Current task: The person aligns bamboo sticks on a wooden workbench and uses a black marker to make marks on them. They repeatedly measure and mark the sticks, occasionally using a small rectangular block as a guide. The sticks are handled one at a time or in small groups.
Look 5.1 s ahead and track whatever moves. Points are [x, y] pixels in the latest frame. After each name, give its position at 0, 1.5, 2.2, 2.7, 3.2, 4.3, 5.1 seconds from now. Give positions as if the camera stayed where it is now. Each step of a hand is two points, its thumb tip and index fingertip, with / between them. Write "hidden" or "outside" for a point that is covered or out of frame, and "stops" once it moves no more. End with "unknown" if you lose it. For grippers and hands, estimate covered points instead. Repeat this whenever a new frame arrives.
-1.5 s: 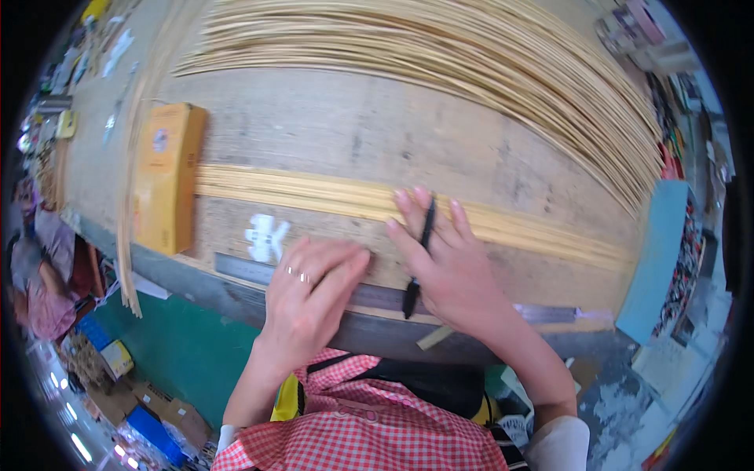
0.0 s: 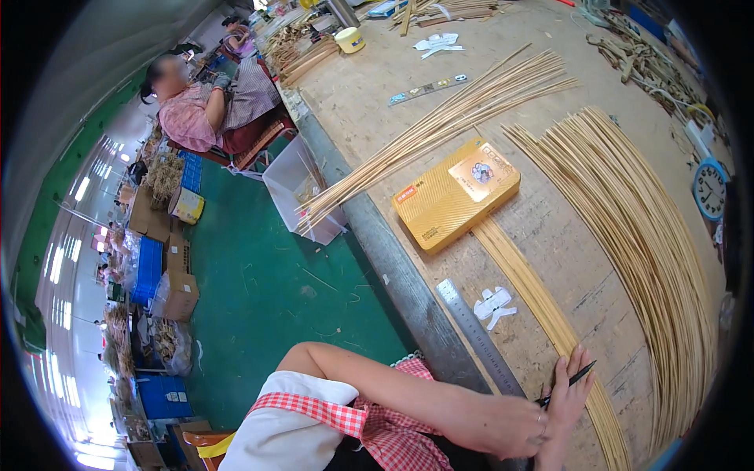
black marker: [568, 383] [546, 392] [544, 391] [545, 391] [543, 391] [580, 414] [557, 382]
left hand: [510, 452]/[523, 445] [523, 369]/[560, 339] [525, 345]/[558, 327] [525, 326]/[560, 324] [524, 347]/[560, 326] [526, 350]/[556, 331] [525, 349]/[555, 329]
right hand: [550, 388]/[561, 358] [539, 395]/[552, 359] [535, 395]/[548, 362] [536, 395]/[549, 361] [534, 394]/[546, 359] [583, 407]/[583, 367] [548, 366]/[572, 341]

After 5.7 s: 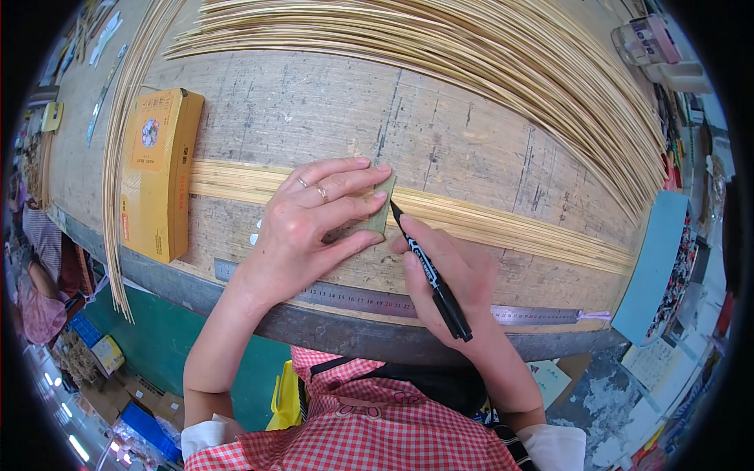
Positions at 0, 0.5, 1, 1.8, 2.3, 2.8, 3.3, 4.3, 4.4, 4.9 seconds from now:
black marker: [431, 272] [439, 285] [436, 258] [545, 273] [532, 265] [527, 263] [522, 261] [568, 285] [556, 284] [536, 276]
small green rectangular guide block: [381, 205] [380, 201] [378, 203] [370, 203] [360, 203] [364, 203] [490, 227] stops
left hand: [367, 243]/[384, 199] [368, 242]/[382, 198] [364, 240]/[381, 199] [361, 239]/[370, 201] [345, 236]/[364, 196] [349, 234]/[370, 199] [473, 256]/[499, 227] [470, 259]/[492, 231] stops
right hand: [412, 254]/[402, 215] [411, 272]/[413, 232] [413, 238]/[412, 196] [519, 267]/[527, 239] [524, 266]/[522, 238] [522, 271]/[521, 241] [517, 271]/[518, 240] [555, 274]/[561, 236] [537, 272]/[551, 239] [518, 263]/[532, 234]

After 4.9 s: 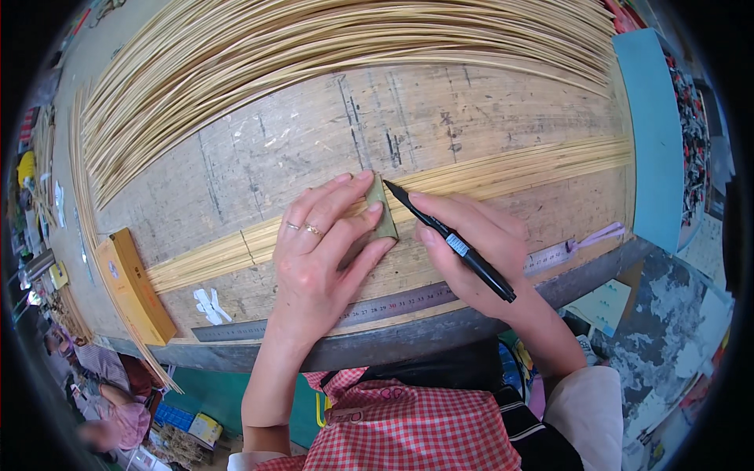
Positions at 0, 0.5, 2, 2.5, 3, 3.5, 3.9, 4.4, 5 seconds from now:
black marker: [450, 240] [445, 245] [458, 290] [588, 188] [576, 186] [570, 185] [572, 184] [624, 207] [565, 204]
small green rectangular guide block: [382, 207] [383, 208] [381, 207] [374, 209] [394, 204] [506, 170] stops
left hand: [384, 245]/[375, 213] [381, 245]/[375, 212] [379, 247]/[373, 215] [369, 244]/[368, 212] [389, 236]/[390, 206] [500, 202]/[502, 174] stops
right hand: [424, 232]/[415, 194] [421, 233]/[407, 198] [433, 281]/[422, 247] [571, 189]/[563, 157] [568, 192]/[557, 155] [565, 193]/[555, 155] [565, 192]/[558, 156] [610, 204]/[595, 140] [539, 188]/[545, 163]

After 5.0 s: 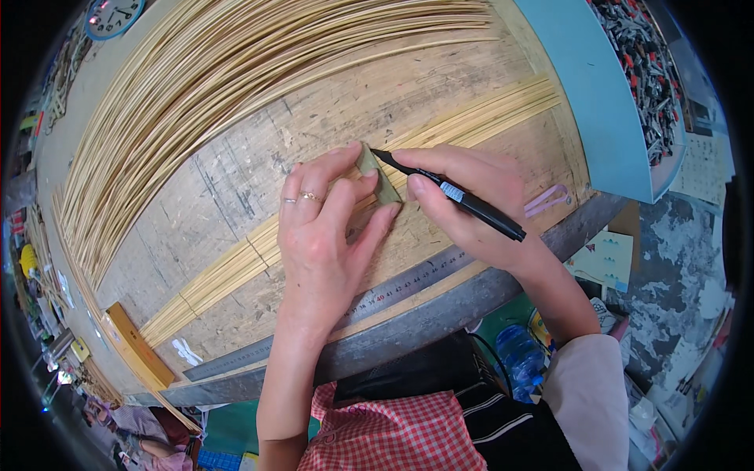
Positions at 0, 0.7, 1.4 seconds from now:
black marker: [450, 193] [476, 233] [452, 175]
left hand: [384, 210]/[368, 187] [384, 208]/[366, 187] [380, 254]/[368, 222]
right hand: [412, 184]/[403, 157] [434, 220]/[422, 196] [443, 189]/[402, 155]

